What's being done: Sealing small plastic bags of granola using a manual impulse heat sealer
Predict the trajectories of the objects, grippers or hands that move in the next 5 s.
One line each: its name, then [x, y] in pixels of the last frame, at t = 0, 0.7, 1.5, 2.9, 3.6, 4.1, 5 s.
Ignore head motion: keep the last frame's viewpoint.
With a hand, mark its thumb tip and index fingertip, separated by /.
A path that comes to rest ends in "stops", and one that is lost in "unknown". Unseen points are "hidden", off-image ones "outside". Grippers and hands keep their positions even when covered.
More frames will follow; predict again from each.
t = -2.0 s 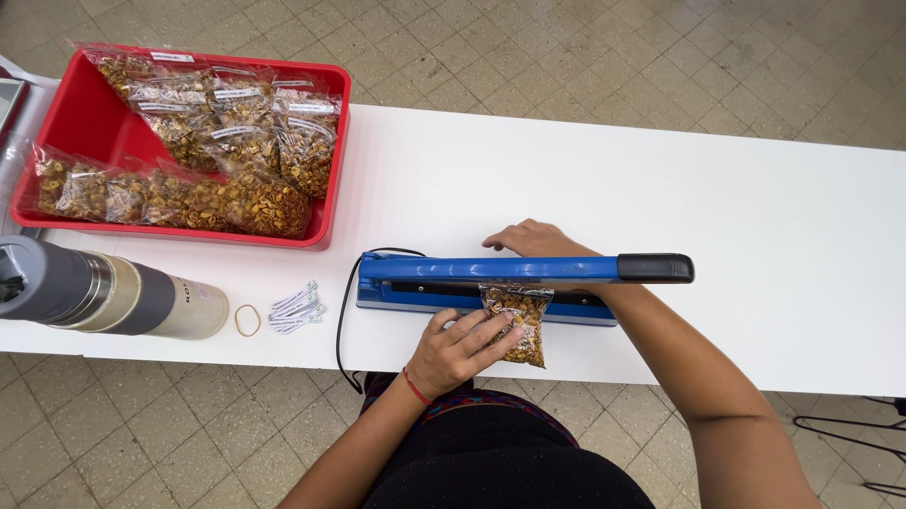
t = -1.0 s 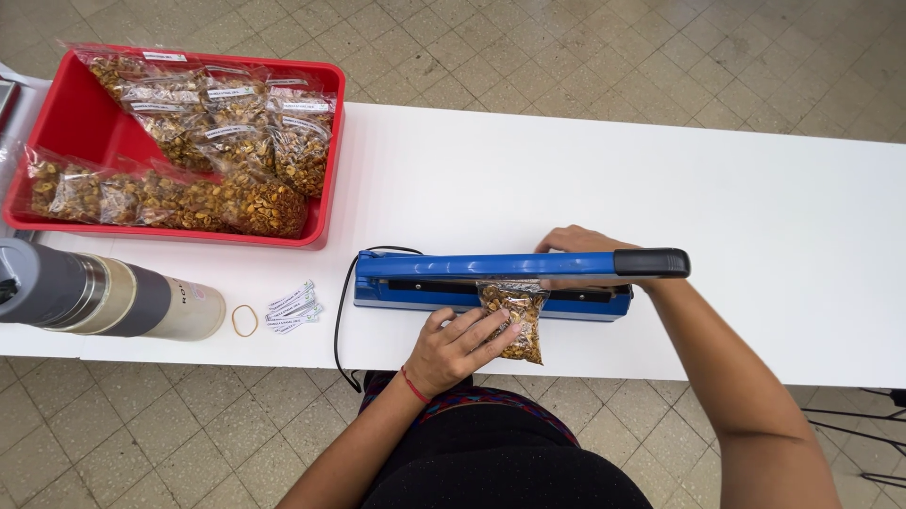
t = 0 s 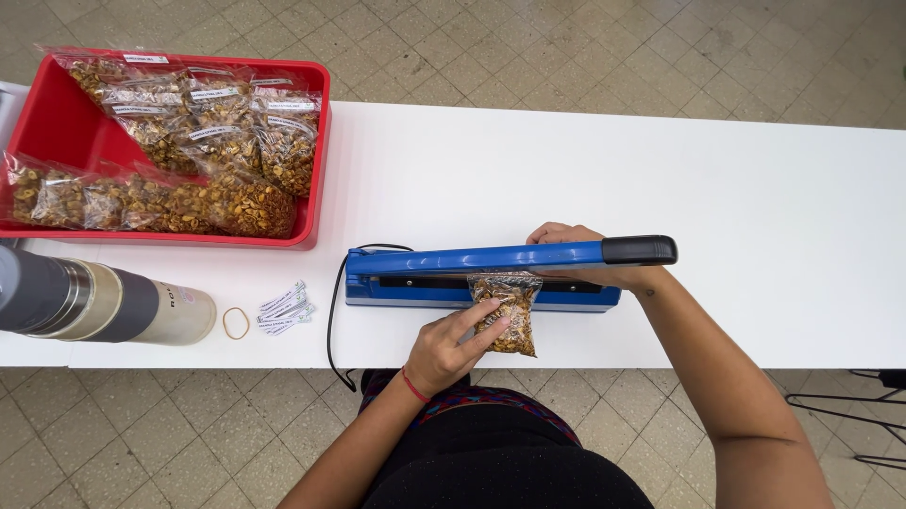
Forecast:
small clear bag of granola: [504, 314] [503, 319] [476, 328] [456, 318] [456, 318] [471, 319] [477, 327]
white printed paper label strip: hidden hidden hidden [272, 319] [292, 324] [493, 332] [476, 313]
left hand: [489, 332]/[511, 322] [486, 339]/[504, 329] [471, 376]/[468, 344] [257, 325]/[248, 328] [266, 322]/[267, 323] [457, 326]/[446, 307] [465, 321]/[463, 322]
right hand: [532, 273]/[535, 273] [523, 302]/[523, 288] [496, 314]/[500, 316] [296, 350]/[289, 326] [311, 331]/[315, 308] [506, 330]/[504, 331] [490, 321]/[498, 323]

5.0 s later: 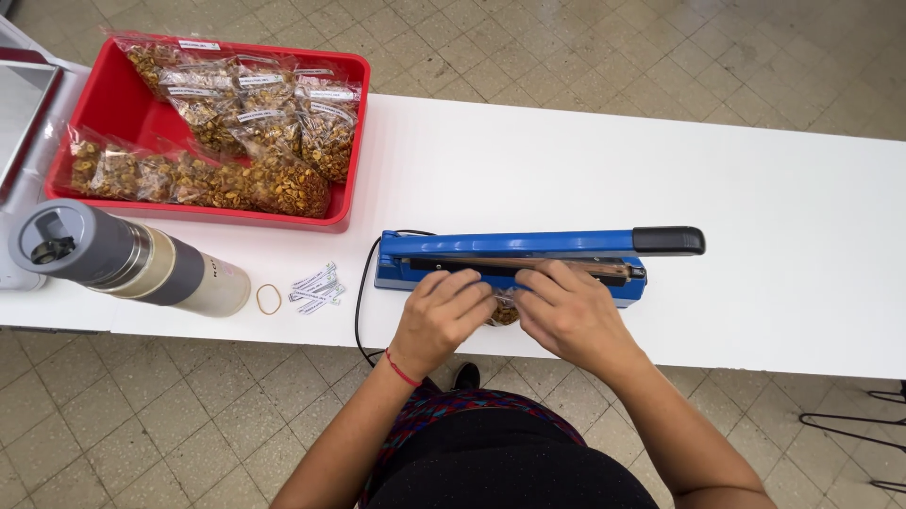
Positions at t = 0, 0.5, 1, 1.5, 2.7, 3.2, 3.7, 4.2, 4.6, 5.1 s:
small clear bag of granola: [503, 310] [501, 311] [500, 313] [499, 319] [531, 309] [528, 311] [528, 309] [525, 311] stops
white printed paper label strip: [505, 293] [504, 296] [502, 300] hidden [532, 272] [532, 272] [528, 271] [525, 272] stops
left hand: [495, 300]/[492, 301] [493, 298]/[492, 300] [492, 307]/[495, 308] [512, 353]/[500, 291] [522, 316]/[515, 264] [519, 320]/[515, 264] [517, 318]/[512, 263] [518, 318]/[513, 265] [513, 322]/[513, 270] [513, 326]/[515, 278]
right hand: [519, 301]/[526, 304] [527, 304]/[515, 301] [512, 302]/[510, 301] [521, 314]/[516, 314] [536, 264]/[549, 258] [541, 262]/[543, 242] [710, 209]/[662, 206] [629, 245]/[617, 253] [628, 247]/[613, 257] [627, 253]/[611, 261]

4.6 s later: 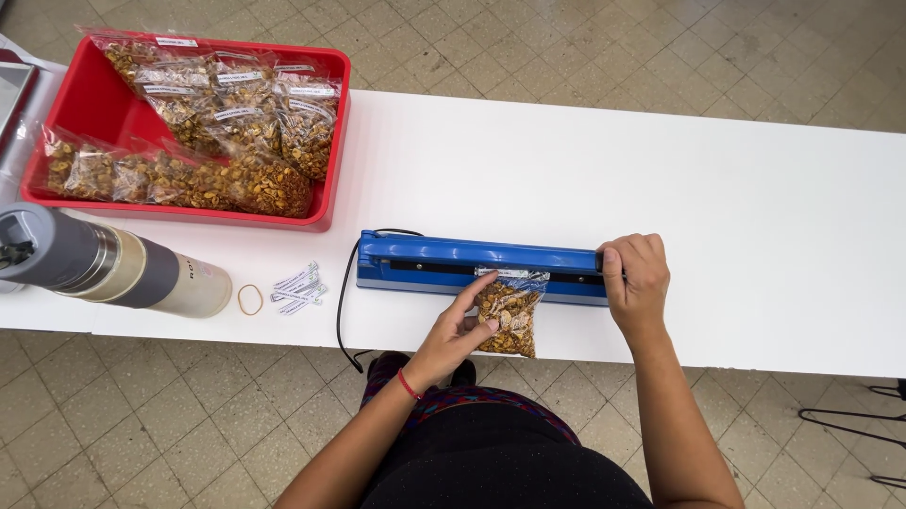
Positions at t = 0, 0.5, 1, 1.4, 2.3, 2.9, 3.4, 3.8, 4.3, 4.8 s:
right hand: [609, 245]/[596, 256] [610, 251]/[595, 260] [611, 251]/[596, 260] [612, 247]/[600, 258] [530, 341]/[525, 271] [509, 315]/[501, 265] [465, 260]/[459, 235] [522, 262]/[524, 239] [548, 264]/[550, 241] [558, 274]/[554, 276]

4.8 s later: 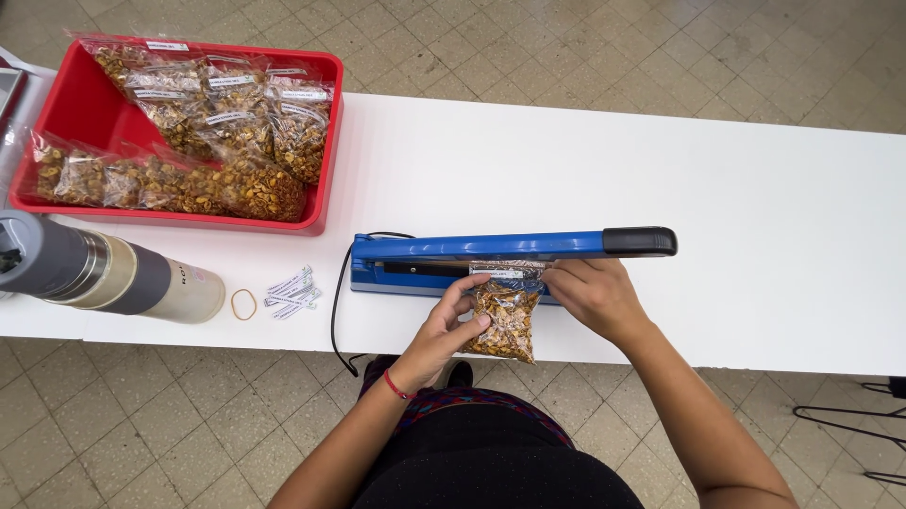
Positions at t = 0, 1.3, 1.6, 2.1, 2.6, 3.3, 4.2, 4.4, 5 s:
small clear bag of granola: [504, 315] [458, 337] [375, 332] [37, 32] [111, 86] [119, 97] stops
small clear bag of granola: [279, 194] [279, 194] [279, 194] [279, 194] [279, 194] [276, 181] [364, 279] [449, 325] [496, 332]
white printed paper label strip: [497, 273] [464, 306] hidden hidden hidden hidden hidden hidden hidden
left hand: [490, 318]/[490, 272] [445, 377]/[413, 283] [351, 371]/[327, 308] [248, 345]/[264, 316] [225, 349]/[252, 326] [272, 360]/[293, 328] [387, 296]/[342, 238] [463, 358]/[456, 307] [505, 331]/[506, 318]
right hand: [550, 275]/[545, 277] [466, 356]/[462, 300] [371, 370]/[365, 305] [55, 57]/[59, 20] [126, 94]/[94, 40] [265, 127]/[219, 131] [347, 258]/[360, 259] [471, 318]/[484, 328] [518, 335]/[525, 323]

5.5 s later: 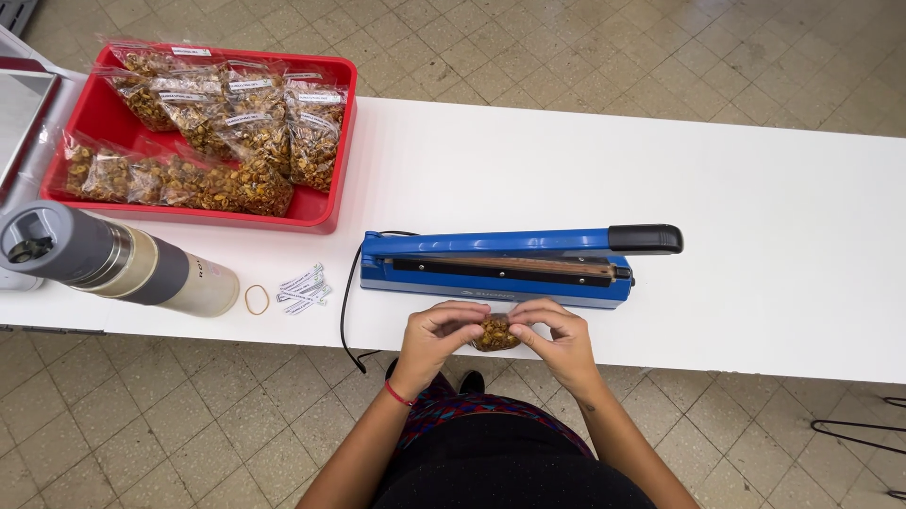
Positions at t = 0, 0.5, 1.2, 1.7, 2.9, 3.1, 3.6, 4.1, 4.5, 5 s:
small clear bag of granola: [494, 332] [501, 324] [513, 347] [508, 303] stops
left hand: [485, 328]/[485, 316] [486, 315]/[488, 311] [513, 359]/[524, 333] [508, 300]/[509, 300] [496, 291]/[501, 299] [499, 291]/[504, 297] [500, 292]/[504, 298] [504, 287]/[506, 296] stops
right hand: [508, 327]/[510, 323] [529, 317]/[527, 316] [529, 316]/[531, 309] [537, 252]/[542, 263] [523, 319]/[485, 262] [536, 324]/[502, 260] [682, 271]/[651, 220] [592, 265]/[578, 247] stops

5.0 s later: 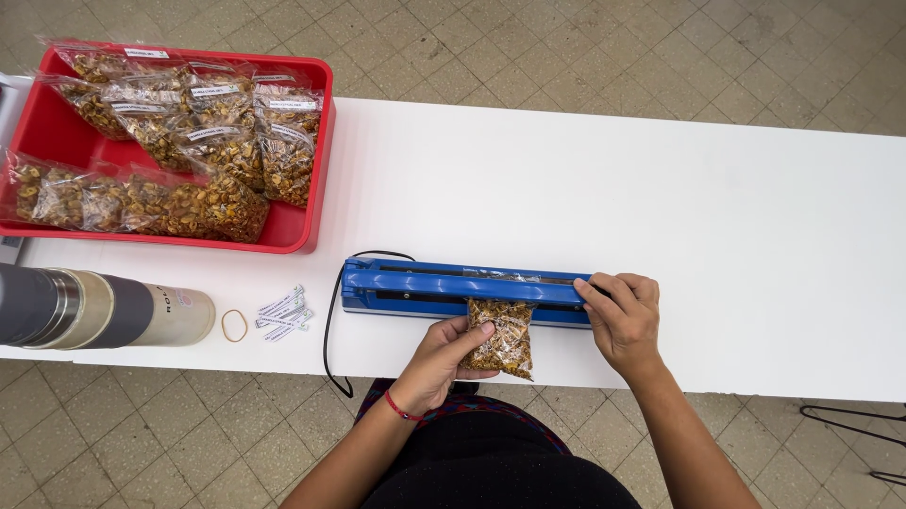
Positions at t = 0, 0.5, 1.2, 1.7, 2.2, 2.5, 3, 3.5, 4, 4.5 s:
right hand: [589, 300]/[573, 281] [605, 306]/[593, 281] [514, 294]/[519, 247] [512, 292]/[511, 253] [469, 287]/[463, 248] [458, 287]/[455, 251] [455, 286]/[454, 254] [453, 282]/[454, 254] [515, 294]/[519, 271] [529, 295]/[537, 290]

